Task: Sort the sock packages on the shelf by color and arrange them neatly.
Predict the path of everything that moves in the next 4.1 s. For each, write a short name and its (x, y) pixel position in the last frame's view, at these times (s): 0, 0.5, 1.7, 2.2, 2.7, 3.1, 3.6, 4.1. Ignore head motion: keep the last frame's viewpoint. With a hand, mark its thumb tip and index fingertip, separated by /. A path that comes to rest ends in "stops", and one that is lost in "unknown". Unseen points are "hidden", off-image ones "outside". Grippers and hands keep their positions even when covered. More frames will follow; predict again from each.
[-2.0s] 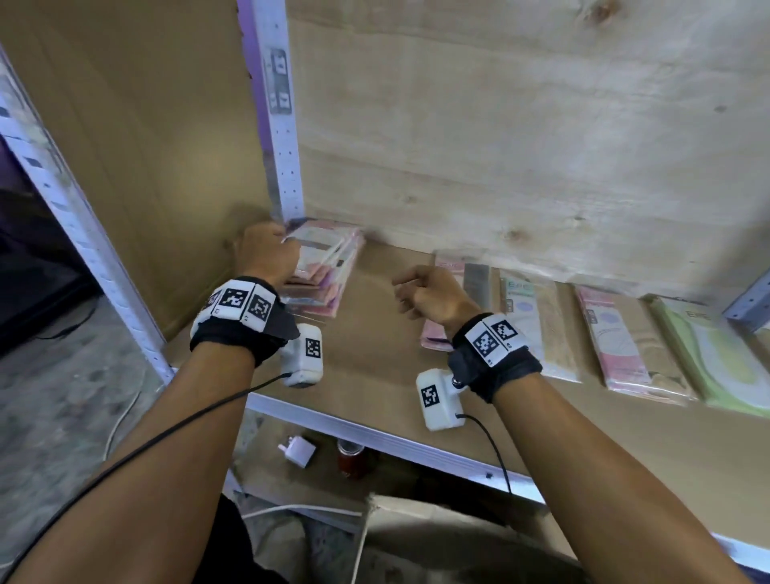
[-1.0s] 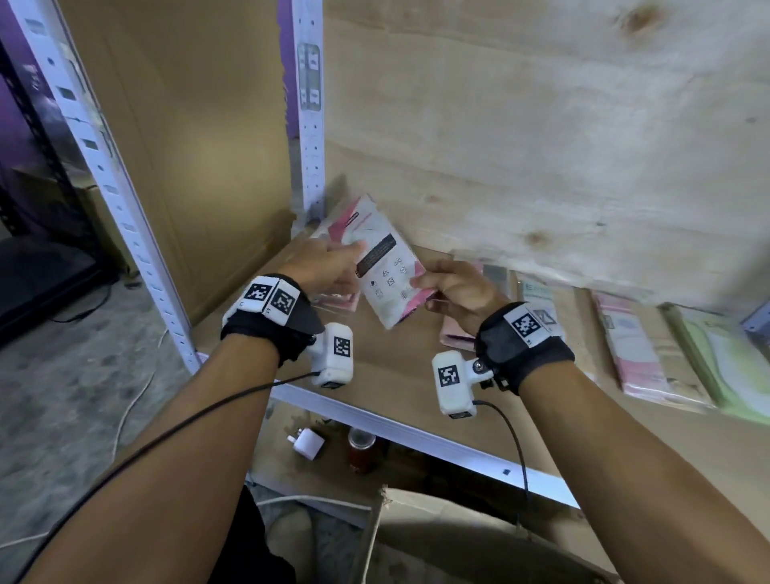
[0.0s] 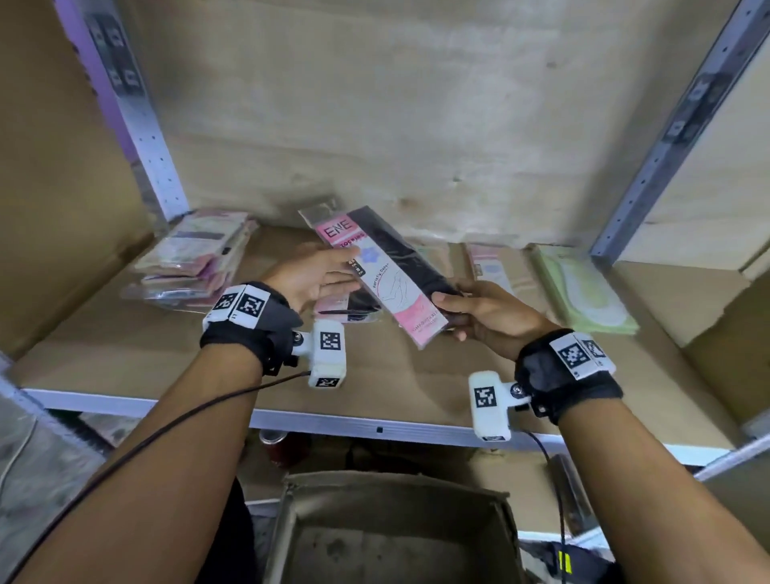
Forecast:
pink-label black stocking pack: (385, 272) (405, 304) (393, 299) (426, 253) (388, 238) (389, 239) (357, 243) (348, 268)
left hand: (358, 249)/(360, 256) (333, 226)/(330, 259) (296, 220)/(316, 247) (399, 284)/(398, 294) (378, 288)/(369, 290) (367, 274)/(368, 272) (329, 271)/(324, 276) (326, 294)/(320, 294)
right hand: (433, 299)/(424, 295) (462, 327)/(449, 314) (461, 326)/(444, 310) (434, 296)/(440, 281) (413, 290)/(416, 281) (420, 283)/(420, 285) (380, 280)/(386, 283) (377, 297)/(386, 298)

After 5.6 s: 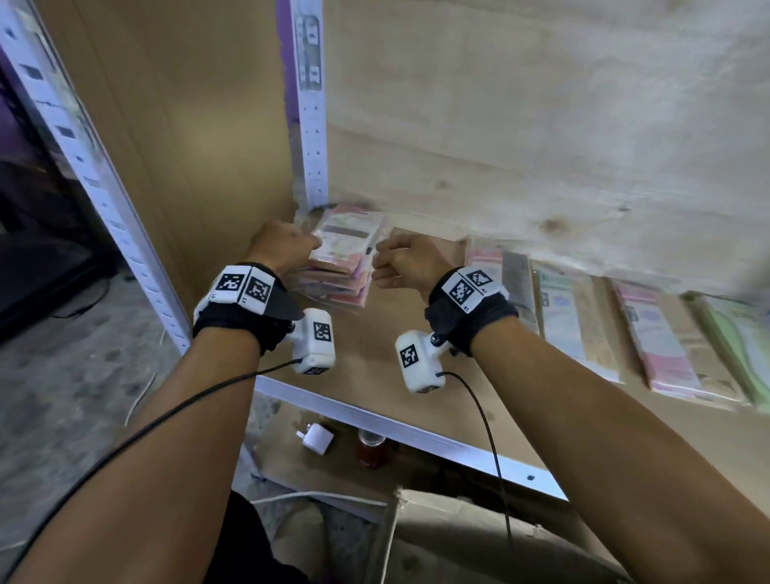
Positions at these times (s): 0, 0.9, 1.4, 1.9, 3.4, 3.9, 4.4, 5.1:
pink-label beige stocking pack: (345, 236) (373, 227) (479, 278) (547, 342) (592, 310) (593, 313) (688, 296) (690, 331)
left hand: (317, 240)/(309, 254) (381, 199)/(371, 232) (483, 257)/(482, 251) (502, 255)/(489, 258) (527, 264)/(527, 308) (577, 339)/(577, 331) (670, 331)/(661, 311) (673, 359)/(646, 338)
right hand: (379, 264)/(377, 254) (428, 271)/(421, 256) (543, 297)/(543, 287) (619, 377)/(593, 365) (635, 359)/(643, 349) (625, 370)/(625, 353) (717, 345)/(731, 342) (725, 383)/(735, 382)

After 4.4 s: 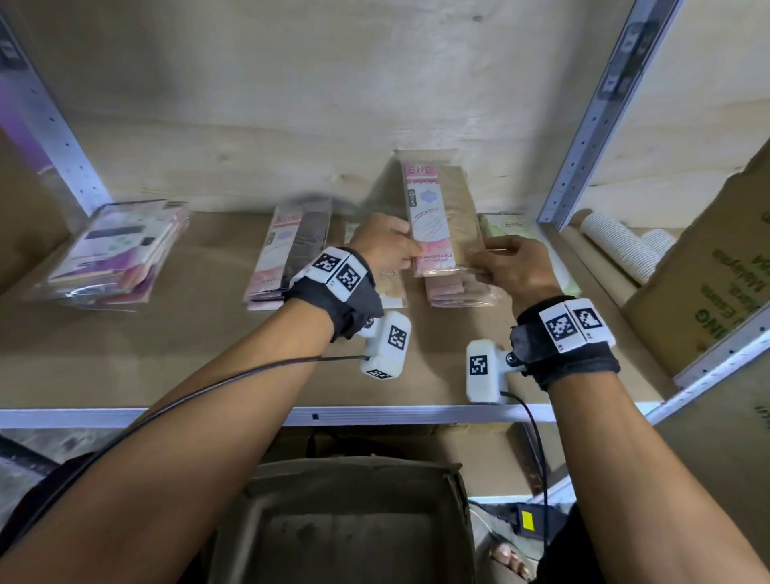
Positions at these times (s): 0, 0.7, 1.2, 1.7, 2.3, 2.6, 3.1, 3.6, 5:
pink-label beige stocking pack: (440, 217) (459, 247) (457, 252) (459, 252) (443, 245) stops
purple-label beige stocking pack: (115, 241) (115, 241) (115, 241) (115, 241) (115, 241) (115, 241) (104, 237) (105, 242) (307, 255)
left hand: (424, 251)/(422, 235) (444, 275)/(429, 263) (441, 278)/(429, 269) (437, 269)/(426, 263) (304, 200)/(308, 214) (129, 207)/(133, 236) (61, 246)/(69, 260) (85, 284)/(96, 261) (274, 230)/(277, 232)
right hand: (464, 253)/(479, 248) (484, 284)/(493, 281) (483, 282)/(494, 278) (486, 275)/(497, 272) (400, 265)/(398, 262) (316, 270)/(316, 270) (153, 259)/(156, 258) (153, 268)/(150, 255) (338, 278)/(335, 277)

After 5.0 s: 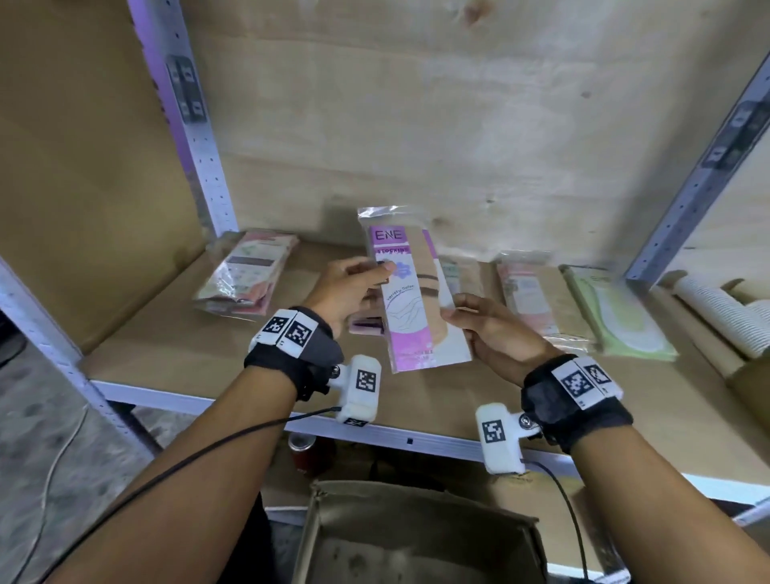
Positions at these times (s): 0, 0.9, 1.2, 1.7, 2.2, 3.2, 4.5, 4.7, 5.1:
purple-label beige stocking pack: (413, 290) (458, 337) (458, 334) (454, 328) (466, 304) (464, 292) (463, 294) (459, 289) (459, 289)
left hand: (392, 266)/(391, 268) (385, 246)/(384, 280) (389, 248)/(388, 279) (386, 244)/(389, 274) (362, 236)/(389, 260) (447, 303)/(434, 292) (447, 309)/(439, 295) (437, 282)/(431, 281) (374, 275)/(365, 279)
right hand: (442, 314)/(437, 312) (502, 337)/(492, 333) (503, 334)/(495, 332) (502, 330)/(493, 329) (512, 314)/(505, 308) (486, 318)/(492, 306) (479, 313)/(492, 296) (482, 303)/(489, 290) (447, 305)/(443, 294)

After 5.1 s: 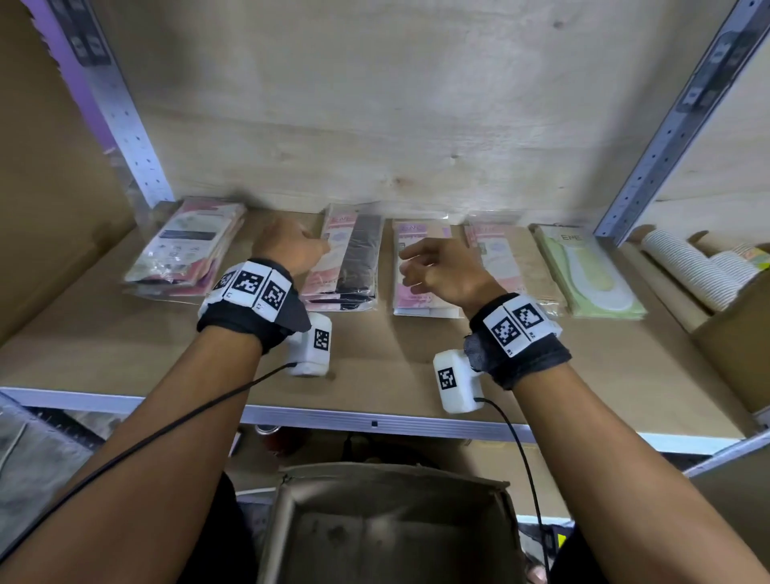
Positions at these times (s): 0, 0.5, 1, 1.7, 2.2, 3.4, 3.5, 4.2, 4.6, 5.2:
pink-label black stocking pack: (188, 240) (188, 240) (188, 240) (189, 237) (209, 251) (392, 263) (405, 269) (408, 274) (396, 274) (396, 270)
left hand: (328, 245)/(319, 249) (329, 263)/(319, 270) (269, 228)/(256, 232) (150, 238)/(148, 256) (166, 229)/(175, 245) (346, 216)/(349, 217) (340, 207)/(341, 212) (324, 207)/(326, 247) (313, 201)/(325, 232) (318, 203)/(336, 228)
right hand: (410, 274)/(405, 262) (377, 278)/(379, 281) (383, 249)/(380, 240) (196, 261)/(196, 258) (227, 258)/(225, 258) (449, 273)/(437, 259) (465, 273)/(450, 257) (474, 275)/(471, 270) (464, 276)/(460, 269) (464, 272)/(461, 268)

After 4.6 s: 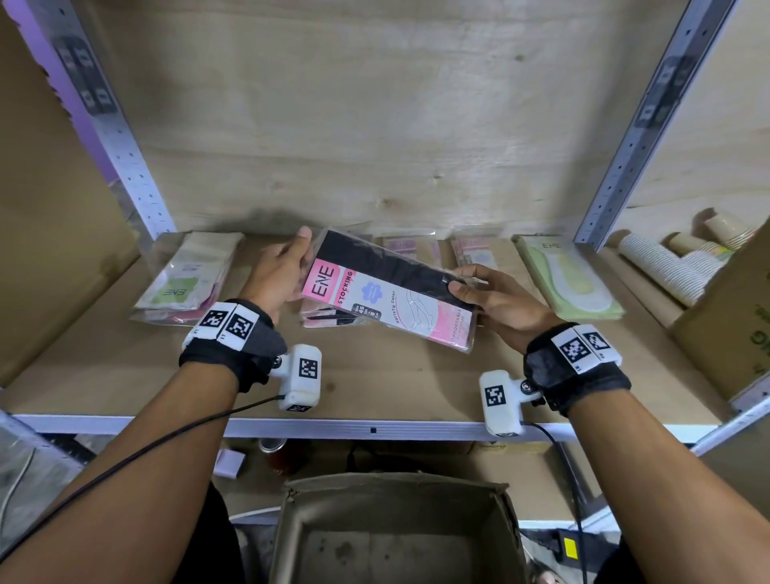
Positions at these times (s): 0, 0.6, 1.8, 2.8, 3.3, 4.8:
pink-label black stocking pack: (389, 289) (388, 285) (402, 249) (345, 249) (338, 266) (336, 260)
cream sock pack with green label: (190, 272) (190, 272) (190, 272) (190, 272) (190, 272) (174, 268)
left hand: (307, 226)/(320, 253) (312, 227)/(330, 249) (375, 247)/(377, 251) (328, 273)/(318, 264) (321, 285)/(310, 281) (148, 290)/(146, 300)
right hand: (450, 286)/(447, 281) (450, 283)/(448, 279) (429, 287)/(442, 268) (365, 282)/(379, 267) (357, 295)/(369, 284) (201, 287)/(195, 286)

